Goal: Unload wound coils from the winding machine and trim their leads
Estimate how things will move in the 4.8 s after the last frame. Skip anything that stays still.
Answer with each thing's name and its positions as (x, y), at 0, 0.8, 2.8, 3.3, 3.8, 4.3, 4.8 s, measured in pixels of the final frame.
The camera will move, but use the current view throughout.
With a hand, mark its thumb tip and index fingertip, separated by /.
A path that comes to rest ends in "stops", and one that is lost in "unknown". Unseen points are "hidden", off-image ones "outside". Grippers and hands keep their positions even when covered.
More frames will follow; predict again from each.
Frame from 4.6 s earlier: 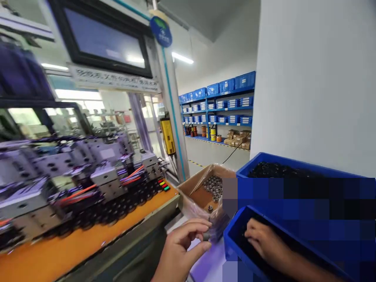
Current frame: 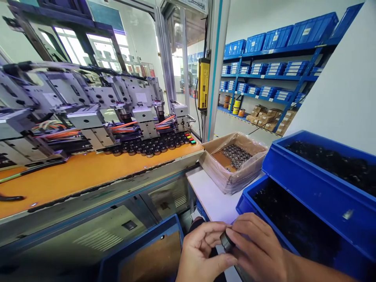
silver metal stator core: hidden hidden hidden hidden (231, 166) (213, 222) (221, 238)
black plastic end cap: hidden hidden hidden hidden hidden (244, 205) (234, 236)
left hand: (236, 263)/(224, 228) (216, 241)/(226, 225) unknown

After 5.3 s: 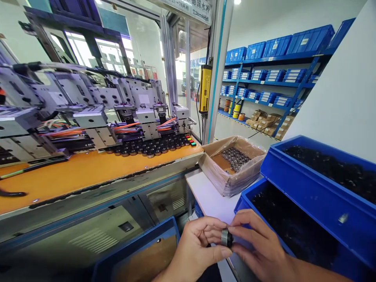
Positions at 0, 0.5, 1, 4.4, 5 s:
silver metal stator core: (224, 237) (226, 238) (225, 240) (218, 234) (216, 241)
left hand: (233, 258)/(226, 229) (234, 262)/(228, 231) (235, 261)/(228, 232) (228, 247)/(228, 226) (229, 261)/(224, 229)
right hand: (236, 241)/(230, 233) (238, 241)/(231, 237) (238, 245)/(231, 237) (231, 254)/(217, 247) (232, 242)/(221, 235)

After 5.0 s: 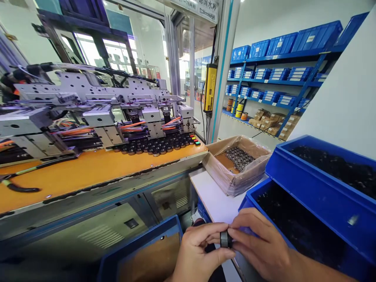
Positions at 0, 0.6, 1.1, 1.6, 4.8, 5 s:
silver metal stator core: hidden hidden hidden hidden (201, 185) (198, 208)
left hand: (236, 259)/(231, 228) (231, 256)/(225, 229) (240, 250)/(228, 223) (243, 257)/(234, 231) (207, 189)/(209, 181) (201, 214)/(202, 201)
right hand: (239, 241)/(229, 233) (234, 247)/(226, 234) (246, 250)/(235, 236) (243, 244)/(234, 237) (266, 208)/(272, 214) (263, 207)/(266, 207)

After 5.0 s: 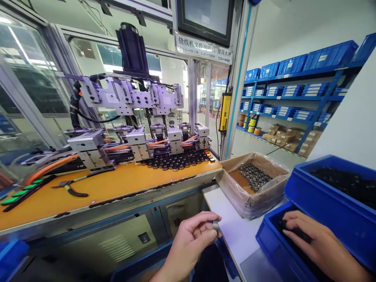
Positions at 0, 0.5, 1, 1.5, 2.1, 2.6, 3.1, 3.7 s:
silver metal stator core: (216, 226) (236, 260) (247, 264) stops
black plastic end cap: (283, 225) (250, 271) (254, 266) stops
left hand: (219, 232)/(219, 219) outside/(242, 252) outside/(252, 254) stops
right hand: (283, 233)/(288, 233) (253, 281)/(250, 266) (257, 270)/(253, 262) (262, 275)/(253, 260) stops

